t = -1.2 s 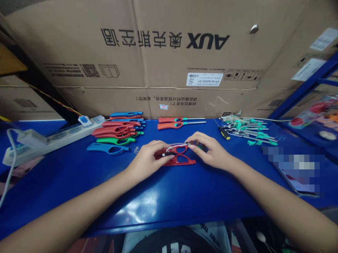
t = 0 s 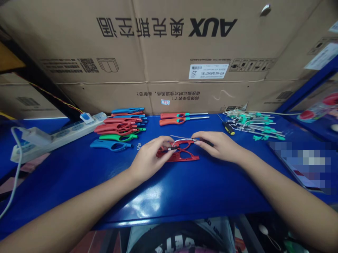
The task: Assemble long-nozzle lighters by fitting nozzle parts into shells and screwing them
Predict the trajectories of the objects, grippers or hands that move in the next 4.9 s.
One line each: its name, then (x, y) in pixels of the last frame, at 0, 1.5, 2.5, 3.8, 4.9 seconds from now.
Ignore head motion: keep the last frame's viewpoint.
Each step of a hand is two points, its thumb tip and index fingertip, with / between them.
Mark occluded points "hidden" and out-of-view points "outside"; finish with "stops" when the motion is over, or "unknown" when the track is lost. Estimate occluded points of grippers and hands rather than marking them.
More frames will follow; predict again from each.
metal nozzle with green collar and wires: (194, 141) (198, 157) stops
left hand: (173, 150)/(174, 143) (174, 154)/(179, 154) (174, 157)/(178, 156) (173, 162)/(177, 157) (173, 165)/(176, 157)
right hand: (196, 144)/(190, 140) (200, 156)/(201, 158) (201, 159)/(199, 162) (183, 154)/(182, 154) (185, 156)/(183, 157)

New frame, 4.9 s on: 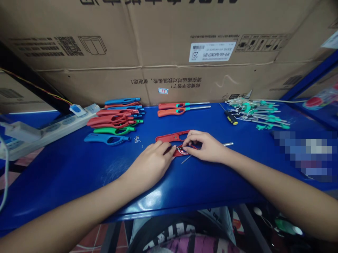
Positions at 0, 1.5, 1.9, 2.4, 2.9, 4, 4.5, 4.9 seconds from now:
left hand: (173, 157)/(176, 149) (172, 160)/(182, 154) (172, 159)/(183, 154) (170, 160)/(182, 154) (170, 160)/(174, 156) (174, 159)/(171, 160) (175, 161)/(174, 162) (176, 161)/(173, 163)
right hand: (185, 148)/(183, 149) (191, 151)/(190, 152) (191, 152)/(190, 154) (190, 151)/(186, 151) (191, 151)/(185, 152) (185, 152)/(187, 153) (186, 154)/(188, 155) (185, 154)/(188, 156)

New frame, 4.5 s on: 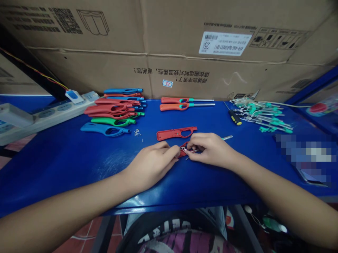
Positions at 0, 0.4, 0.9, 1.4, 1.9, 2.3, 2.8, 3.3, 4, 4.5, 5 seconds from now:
metal nozzle with green collar and wires: (200, 148) (201, 147) (208, 147) stops
left hand: (176, 157)/(174, 158) (177, 158)/(174, 159) (176, 158)/(174, 158) (175, 158)/(175, 156) (175, 157)/(176, 155) (174, 155)/(173, 157) (173, 155)/(171, 158) (171, 156)/(172, 157) stops
right hand: (188, 151)/(190, 152) (187, 151)/(190, 153) (209, 123)/(209, 125) (191, 148)/(191, 150) (199, 132)/(195, 132) (254, 107)/(253, 102) (243, 111)/(246, 101) (240, 108)/(234, 108) (239, 111)/(234, 111) (253, 108)/(254, 98) (249, 112)/(254, 111)

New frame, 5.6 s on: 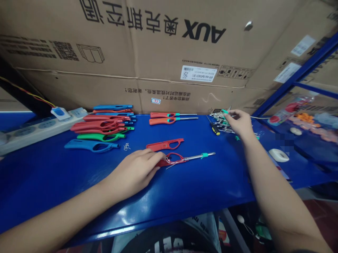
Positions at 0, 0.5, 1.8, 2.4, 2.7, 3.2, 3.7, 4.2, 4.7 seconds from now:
small green plastic trigger: (226, 112) (195, 137) (175, 158) (174, 158) (172, 160) stops
left hand: (158, 166)/(163, 163) (158, 167)/(163, 161) (160, 167)/(167, 157) (162, 168)/(168, 160) (161, 169)/(168, 160) (162, 169)/(168, 160) (163, 169)/(168, 160) (162, 169)/(169, 160) (162, 170)/(174, 162)
right hand: (225, 115)/(226, 115) (193, 140)/(192, 137) (182, 158)/(182, 160) (182, 158)/(181, 161) (181, 160)/(179, 162) (181, 159)/(180, 162) (180, 162)/(180, 163) (180, 165)/(179, 166) (186, 144)/(179, 139)

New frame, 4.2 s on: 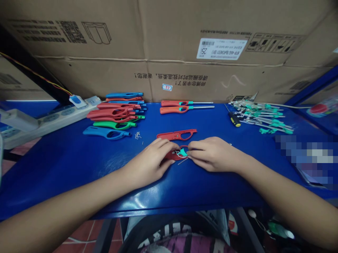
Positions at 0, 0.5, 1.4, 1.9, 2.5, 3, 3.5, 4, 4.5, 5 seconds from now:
red lighter shell half: (173, 155) (179, 154) (178, 154) (178, 155) stops
metal nozzle with green collar and wires: (199, 151) (202, 151) (207, 151) (204, 152) (207, 150) stops
translucent lighter gas tank: hidden hidden (255, 112) (203, 138) (185, 154) (174, 144) (174, 144) (174, 150) (174, 152) (174, 153)
left hand: (173, 159)/(180, 151) (173, 161)/(186, 153) (172, 158)/(182, 143) (174, 159)/(184, 145) (182, 162)/(188, 149) (180, 154)/(175, 149) (180, 154)/(177, 148) (181, 157)/(181, 150) (181, 158)/(181, 153) (181, 160)/(181, 154)
right hand: (192, 157)/(190, 157) (200, 135)/(193, 129) (249, 116)/(250, 114) (196, 145)/(198, 139) (183, 162)/(183, 152) (188, 159)/(187, 160) (189, 159)/(188, 160) (187, 149)/(186, 150) stops

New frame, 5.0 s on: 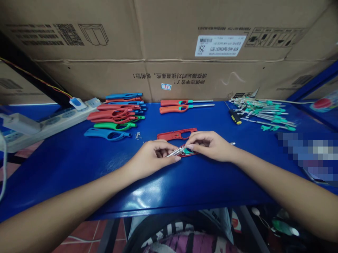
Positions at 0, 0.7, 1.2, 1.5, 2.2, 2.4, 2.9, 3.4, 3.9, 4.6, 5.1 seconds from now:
left hand: (182, 159)/(182, 153) (182, 158)/(182, 153) (182, 158)/(183, 154) (182, 159)/(183, 154) (181, 160)/(184, 154) (181, 160)/(183, 154) (181, 159)/(185, 153) (181, 157)/(183, 151) (181, 157)/(185, 151) (173, 159)/(174, 154) (173, 157)/(174, 156)

